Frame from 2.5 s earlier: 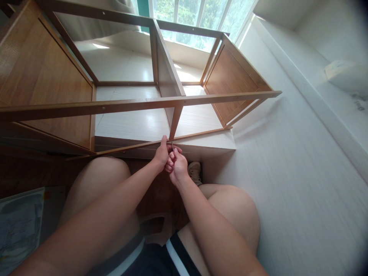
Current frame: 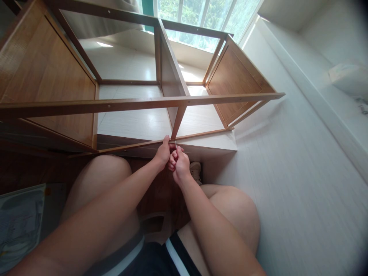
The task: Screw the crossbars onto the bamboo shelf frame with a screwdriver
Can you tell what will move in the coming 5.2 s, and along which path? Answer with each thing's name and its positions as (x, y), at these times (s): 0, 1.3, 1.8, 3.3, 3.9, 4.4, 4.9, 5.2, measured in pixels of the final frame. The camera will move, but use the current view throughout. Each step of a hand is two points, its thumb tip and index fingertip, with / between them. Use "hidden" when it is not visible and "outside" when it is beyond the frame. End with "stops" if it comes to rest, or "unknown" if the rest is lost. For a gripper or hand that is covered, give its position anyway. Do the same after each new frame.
bamboo shelf frame: (171, 88) (174, 90) (174, 90) (174, 90) (174, 90) (176, 94) (174, 90) (176, 86)

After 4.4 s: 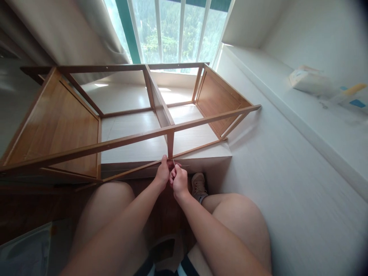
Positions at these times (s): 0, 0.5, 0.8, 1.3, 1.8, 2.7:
bamboo shelf frame: (163, 119) (163, 115) (164, 113) (161, 107) stops
left hand: (166, 155)/(181, 165) (167, 155)/(178, 167) (169, 157)/(177, 169) (178, 162)/(176, 172) stops
right hand: (176, 165)/(175, 176) (176, 158)/(173, 172) (181, 159)/(173, 169) (180, 166)/(177, 173) (178, 165)/(174, 170) (177, 163)/(172, 170)

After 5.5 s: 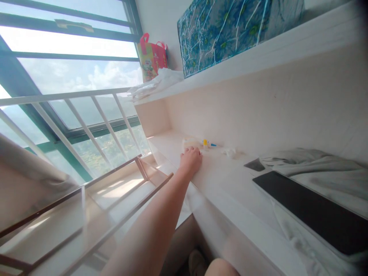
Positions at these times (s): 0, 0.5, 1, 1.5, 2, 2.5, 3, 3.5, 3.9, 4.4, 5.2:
small metal hex key screwdriver: hidden hidden hidden outside hidden hidden hidden hidden outside outside (97, 274)
small metal screw: hidden (195, 153) outside hidden hidden hidden hidden hidden outside outside outside
left hand: (201, 154)/(200, 156) (193, 157)/(195, 158) outside outside outside outside outside outside outside outside outside

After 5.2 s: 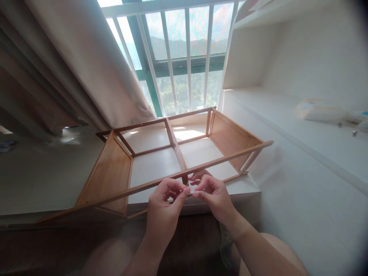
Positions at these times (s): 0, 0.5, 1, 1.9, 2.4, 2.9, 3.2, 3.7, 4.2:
small metal hex key screwdriver: (194, 188) (199, 183) hidden hidden hidden (199, 196) hidden hidden hidden
small metal screw: (189, 192) (191, 185) (192, 178) (192, 179) hidden hidden hidden (188, 177) (188, 177)
left hand: (188, 189)/(183, 192) (190, 185)/(188, 186) (191, 180)/(188, 180) (190, 176)/(188, 158) (189, 174)/(187, 158) (188, 176)/(187, 159) (189, 179)/(188, 158) (183, 176)/(188, 159) (182, 176)/(188, 159)
right hand: (192, 193)/(199, 192) (197, 185)/(194, 180) (193, 179)/(190, 165) (194, 182)/(190, 167) (195, 183)/(198, 165) (198, 198)/(191, 196) (203, 197)/(195, 192) (203, 194)/(202, 193) (200, 197)/(193, 180)

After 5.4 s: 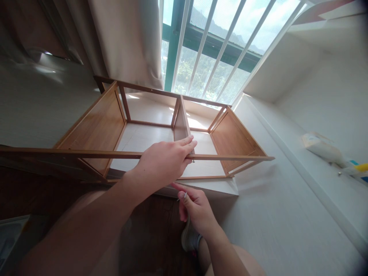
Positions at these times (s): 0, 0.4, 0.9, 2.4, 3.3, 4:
small metal hex key screwdriver: (185, 196) (183, 196) (198, 179) (200, 165) stops
right hand: (179, 192)/(171, 184) (180, 192)/(172, 193) (202, 182)/(200, 195) (206, 166)/(205, 189) (200, 170)/(198, 190) (201, 168)/(199, 188)

